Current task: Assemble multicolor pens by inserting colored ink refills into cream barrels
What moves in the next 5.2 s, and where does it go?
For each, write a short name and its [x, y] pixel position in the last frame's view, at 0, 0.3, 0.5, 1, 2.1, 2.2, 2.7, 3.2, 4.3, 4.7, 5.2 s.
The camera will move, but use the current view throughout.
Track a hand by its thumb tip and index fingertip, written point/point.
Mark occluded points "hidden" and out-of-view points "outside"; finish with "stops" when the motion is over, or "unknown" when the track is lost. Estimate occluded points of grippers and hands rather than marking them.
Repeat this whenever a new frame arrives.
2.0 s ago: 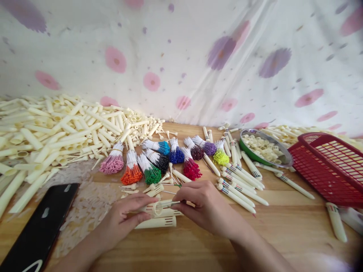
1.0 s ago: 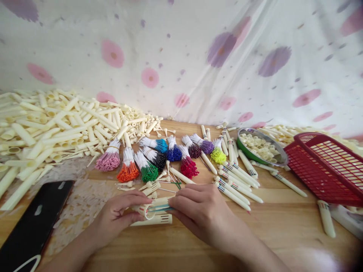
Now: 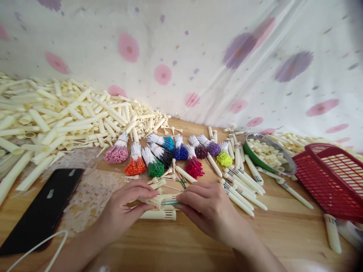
cream slotted pen barrel: [152, 202] [151, 198] [152, 199] [153, 200] [152, 200] [151, 200] [151, 207] [151, 209] [151, 209] [152, 209] [151, 206]
teal tweezers: [174, 203] [177, 198] [180, 197] [178, 201] [175, 201] [175, 202] [177, 209] [175, 211] [175, 212] [176, 212] [177, 209]
left hand: [151, 200]/[157, 196] [153, 200]/[158, 189] [153, 202]/[159, 189] [154, 205]/[162, 191] [155, 202]/[159, 191] [155, 202]/[159, 192] [154, 210]/[158, 199] [155, 213]/[160, 200] [156, 215]/[160, 203] [156, 214]/[160, 202] [153, 210]/[159, 199]
right hand: [182, 201]/[180, 207] [181, 197]/[182, 201] [184, 196]/[185, 199] [183, 201]/[183, 204] [187, 200]/[181, 205] [187, 201]/[180, 206] [190, 207]/[182, 209] [187, 210]/[186, 218] [187, 210]/[189, 222] [187, 209]/[191, 223] [189, 205]/[185, 213]

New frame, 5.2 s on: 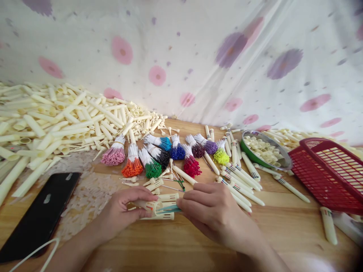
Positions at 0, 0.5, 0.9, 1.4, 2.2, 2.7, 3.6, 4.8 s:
cream slotted pen barrel: [149, 207] [150, 207] [150, 209] [145, 201] [142, 203] [139, 193] [144, 205] [164, 183]
teal tweezers: [173, 209] [172, 209] [174, 207] [182, 206] [186, 190] stops
pink-tipped ink refill: hidden hidden hidden [162, 208] [156, 206] [162, 188] [174, 194] [174, 194]
left hand: [151, 210]/[156, 200] [152, 209]/[158, 199] [151, 212]/[158, 201] [143, 199]/[150, 193] [135, 196]/[144, 199] [137, 191]/[145, 187] [151, 189]/[146, 186] [142, 185]/[146, 186]
right hand: [185, 204]/[181, 212] [182, 207]/[187, 221] [186, 204]/[189, 219] [196, 206]/[190, 207] [178, 202]/[177, 191] [171, 187]/[167, 192] [175, 175]/[184, 177] [174, 185]/[170, 180]

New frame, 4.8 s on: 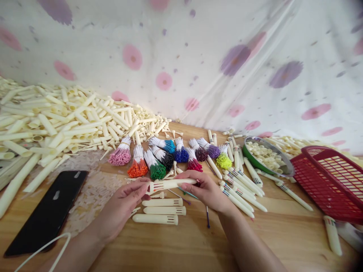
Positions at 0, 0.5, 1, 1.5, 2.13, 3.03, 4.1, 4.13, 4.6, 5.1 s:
cream slotted pen barrel: [170, 184] [172, 182] [159, 181] [132, 189] [127, 192] [120, 188] [104, 192] [104, 192] [110, 180] [110, 180]
left hand: [150, 185]/[153, 186] [149, 183]/[147, 182] [153, 180]/[157, 176] [133, 169]/[139, 186] [136, 174]/[129, 202] [119, 160]/[133, 178] [113, 169]/[113, 178] [114, 169]/[113, 178] [112, 158]/[119, 163] [111, 159]/[119, 167]
right hand: [180, 186]/[175, 182] [181, 182]/[176, 180] [171, 181]/[167, 187] [198, 160]/[189, 175] outside/[345, 148] [153, 156]/[154, 159] [125, 155]/[124, 156] [125, 155]/[125, 156] [125, 156]/[124, 155] [129, 166]/[121, 165]

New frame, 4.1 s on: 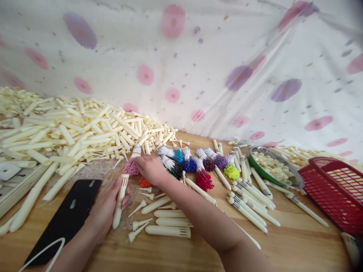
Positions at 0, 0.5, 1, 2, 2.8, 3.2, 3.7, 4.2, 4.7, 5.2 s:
cream slotted pen barrel: [121, 201] [125, 189] [125, 189] [161, 217] [159, 217] [158, 217] [154, 212] [153, 206] [155, 212] [162, 218]
teal tweezers: [205, 205] [205, 205] [205, 205] [205, 205] [205, 205] [205, 205] [205, 205] [205, 205] [205, 205] [202, 194]
pink-tipped ink refill: hidden hidden [135, 173] [181, 181] [178, 182] [178, 182] [162, 195] [158, 199] [159, 203] [166, 215]
left hand: [130, 178]/[128, 187] [128, 167]/[132, 172] [127, 168]/[133, 176] [170, 212]/[176, 202] [167, 212]/[174, 202] [166, 213]/[173, 203] [162, 208]/[167, 206] [160, 211]/[161, 193] [163, 209]/[164, 199] [166, 225]/[170, 214]
right hand: [137, 164]/[136, 165] [137, 165]/[135, 164] [145, 176]/[138, 174] [188, 169]/[186, 169] [186, 168]/[185, 168] [186, 169]/[185, 170] [164, 189]/[164, 190] [183, 175]/[187, 182] [205, 205]/[205, 202] [201, 196]/[197, 191]

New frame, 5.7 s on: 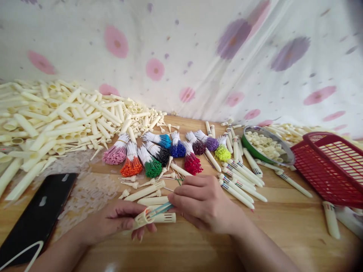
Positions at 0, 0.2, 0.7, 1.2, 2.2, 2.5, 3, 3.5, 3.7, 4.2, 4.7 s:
cream slotted pen barrel: [139, 222] [140, 225] [141, 224] [141, 226] [143, 219] [142, 223] [143, 222] [143, 220] [145, 212] [143, 206] [143, 203]
teal tweezers: [162, 209] [161, 209] [161, 210] [162, 211] [169, 210] [164, 213] [162, 212] [163, 209] [165, 202] [163, 200] [163, 197]
left hand: [142, 224]/[156, 228] [142, 226]/[155, 236] [143, 228]/[155, 235] [143, 228]/[156, 236] [143, 224]/[155, 209] [143, 229]/[156, 223] [145, 225]/[156, 230] [143, 224]/[156, 213] [143, 218]/[154, 202] [145, 209]/[152, 194] [145, 207]/[152, 191]
right hand: [173, 205]/[174, 208] [171, 206]/[175, 211] [173, 205]/[176, 212] [172, 206]/[174, 212] [180, 207]/[178, 209] [175, 211]/[174, 212] [172, 212]/[173, 212] [174, 205]/[171, 211] [172, 202]/[175, 207] [174, 200]/[174, 203] [174, 195]/[176, 202]

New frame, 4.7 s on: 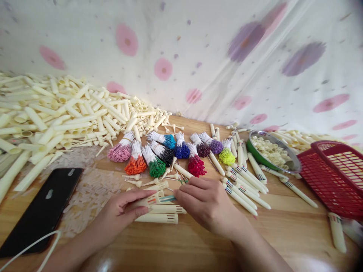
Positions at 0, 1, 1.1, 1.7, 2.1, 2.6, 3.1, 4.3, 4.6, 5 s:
cream slotted pen barrel: [146, 202] [125, 191] [123, 189] [120, 187] [125, 194] [135, 187] [144, 196] [146, 198] stops
teal tweezers: [168, 198] [211, 189] stops
green-tipped ink refill: hidden hidden hidden hidden hidden [166, 170] [173, 193] [170, 195] [159, 192] [155, 195]
left hand: [149, 207]/[156, 191] [135, 183]/[135, 175] [133, 181]/[132, 173] [130, 177]/[128, 171] [136, 184]/[135, 176] [138, 187]/[141, 176] [142, 199]/[155, 187] [145, 204]/[157, 191] [144, 200]/[156, 187] [144, 204]/[155, 190]
right hand: [179, 196]/[181, 203] [172, 169]/[177, 180] [171, 170]/[177, 182] [166, 172]/[170, 171] [158, 164]/[160, 166] [176, 176]/[178, 186] [186, 190]/[194, 192] [183, 193]/[191, 195] [161, 185]/[168, 199] [169, 191]/[166, 190]

